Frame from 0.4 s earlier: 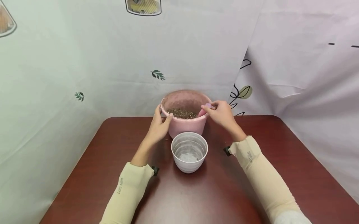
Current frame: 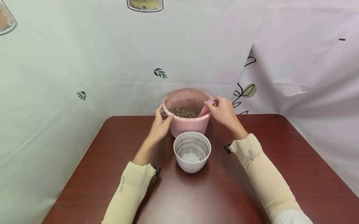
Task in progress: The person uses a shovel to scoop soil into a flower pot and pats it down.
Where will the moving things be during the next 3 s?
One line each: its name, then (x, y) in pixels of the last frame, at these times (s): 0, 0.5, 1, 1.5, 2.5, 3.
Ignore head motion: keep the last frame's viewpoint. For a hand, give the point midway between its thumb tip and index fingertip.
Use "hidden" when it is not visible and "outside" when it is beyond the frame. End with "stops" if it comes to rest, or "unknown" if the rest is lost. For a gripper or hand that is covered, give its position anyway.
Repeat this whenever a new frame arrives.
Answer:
purple shovel with pink handle: (201, 114) (199, 114) (201, 113) (200, 111) (205, 107) (208, 106)
right hand: (206, 104) (208, 103) (212, 101) (214, 101) (223, 98) (229, 95)

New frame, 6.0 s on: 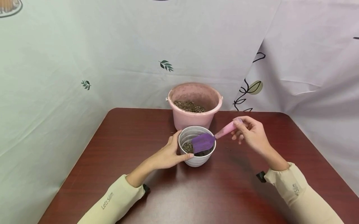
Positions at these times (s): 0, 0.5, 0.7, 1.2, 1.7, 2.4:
purple shovel with pink handle: (215, 137) (215, 137) (214, 136) (216, 134) (213, 131) (222, 121)
left hand: (185, 143) (185, 143) (185, 143) (185, 143) (185, 143) (177, 133)
right hand: (233, 123) (230, 124) (228, 125) (230, 122) (222, 126) (240, 112)

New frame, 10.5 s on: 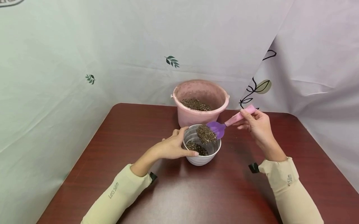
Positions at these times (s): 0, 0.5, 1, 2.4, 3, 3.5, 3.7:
purple shovel with pink handle: (225, 124) (225, 124) (226, 123) (222, 124) (229, 116) (232, 92) (224, 91)
left hand: (191, 140) (190, 140) (190, 140) (190, 140) (183, 131) (173, 100) (172, 99)
right hand: (239, 112) (239, 112) (240, 113) (235, 116) (249, 110) (250, 89) (238, 87)

